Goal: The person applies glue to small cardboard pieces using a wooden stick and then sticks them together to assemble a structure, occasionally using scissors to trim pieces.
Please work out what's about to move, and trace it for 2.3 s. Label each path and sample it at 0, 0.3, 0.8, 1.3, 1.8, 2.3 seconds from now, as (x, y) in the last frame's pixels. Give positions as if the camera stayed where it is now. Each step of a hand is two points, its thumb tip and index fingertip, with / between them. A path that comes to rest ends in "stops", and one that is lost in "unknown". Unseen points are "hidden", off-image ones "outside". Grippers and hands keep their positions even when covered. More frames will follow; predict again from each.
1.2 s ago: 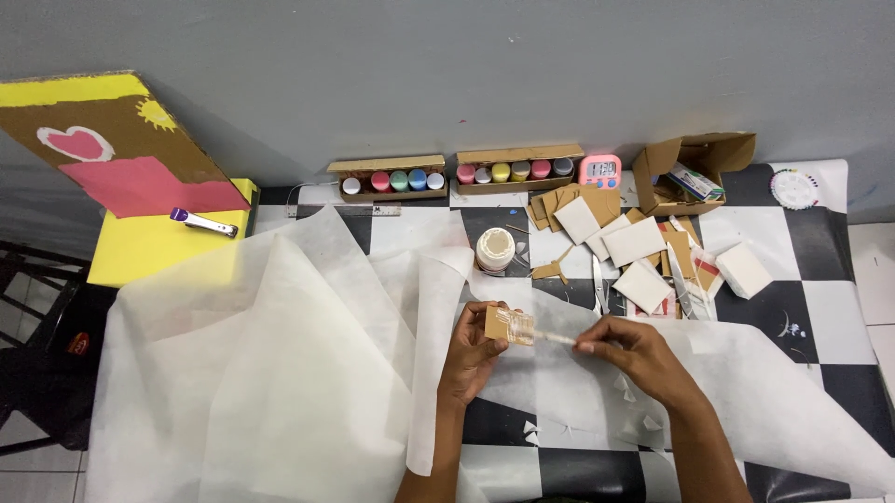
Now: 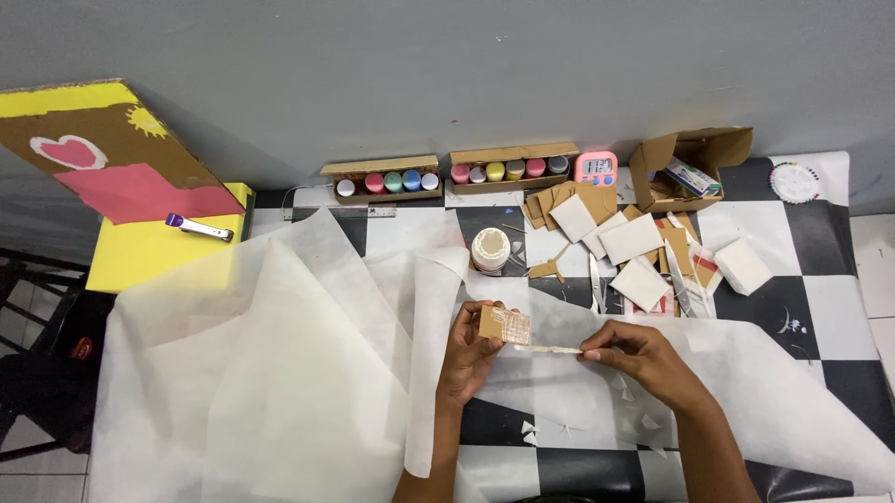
wooden glue stick: (554, 349) (559, 348) (540, 340) (539, 327) (550, 329) (533, 320)
left hand: (504, 340)/(488, 305) (502, 339)/(487, 304) (505, 341)/(491, 305) (503, 340)/(491, 305) (480, 332)/(492, 299) (475, 323)/(498, 295)
right hand: (587, 355)/(581, 348) (590, 353)/(583, 347) (571, 347)/(566, 340) (573, 343)/(568, 337) (573, 340)/(570, 336) (562, 342)/(565, 333)

